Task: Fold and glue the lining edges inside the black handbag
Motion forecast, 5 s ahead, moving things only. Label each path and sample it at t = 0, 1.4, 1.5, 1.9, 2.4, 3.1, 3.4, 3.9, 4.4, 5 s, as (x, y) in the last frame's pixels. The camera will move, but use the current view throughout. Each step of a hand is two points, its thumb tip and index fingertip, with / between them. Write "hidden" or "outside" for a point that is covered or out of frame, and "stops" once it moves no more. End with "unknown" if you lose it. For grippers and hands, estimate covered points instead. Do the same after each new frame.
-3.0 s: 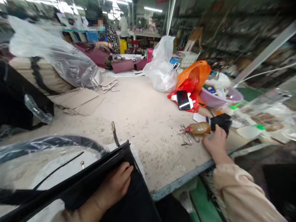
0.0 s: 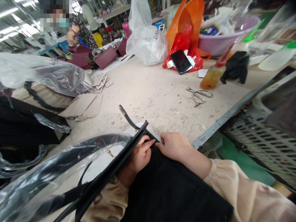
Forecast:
black handbag with wrapped handles: (155, 185) (154, 184) (154, 184) (154, 182) (153, 182) (154, 183) (153, 182) (153, 183) (154, 184) (143, 169)
right hand: (157, 143)/(163, 143) (157, 140)/(162, 143) (157, 140)/(161, 143) (160, 143)/(165, 146) (161, 143)/(160, 141) (167, 145)/(154, 142) (167, 146)/(154, 143) (169, 148)/(158, 148) (169, 148)/(158, 146) (191, 152)/(182, 141)

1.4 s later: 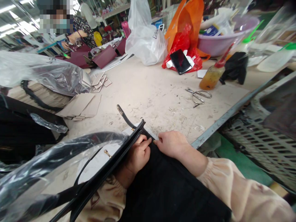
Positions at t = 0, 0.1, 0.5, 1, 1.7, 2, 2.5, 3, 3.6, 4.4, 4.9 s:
black handbag with wrapped handles: (153, 185) (153, 185) (153, 182) (152, 183) (153, 184) (152, 183) (151, 184) (153, 185) (142, 170) (136, 204) (135, 203)
left hand: (147, 145)/(154, 139) (147, 144)/(154, 139) (147, 144)/(154, 139) (147, 143)/(154, 140) (146, 146)/(153, 138) (147, 145)/(152, 137) (146, 147)/(153, 136) (146, 150)/(156, 142) (148, 150)/(154, 137) (134, 178)/(138, 175) outside/(75, 214)
right hand: (156, 140)/(161, 143) (156, 140)/(160, 143) (159, 143)/(165, 146) (160, 144)/(159, 142) (166, 146)/(153, 143) (166, 146)/(153, 143) (168, 148)/(158, 148) (168, 149)/(157, 147) (190, 153)/(181, 142) outside/(166, 178) unknown

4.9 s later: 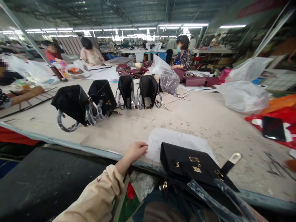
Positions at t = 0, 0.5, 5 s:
black handbag with wrapped handles: (194, 175) (195, 175) (245, 109)
left hand: (147, 149)/(149, 148) (161, 150)/(164, 146) unknown

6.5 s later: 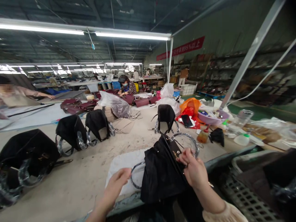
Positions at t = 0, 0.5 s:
left hand: (131, 170)/(130, 168) (131, 158)/(133, 160)
right hand: (186, 149)/(184, 153) (210, 147)/(209, 151)

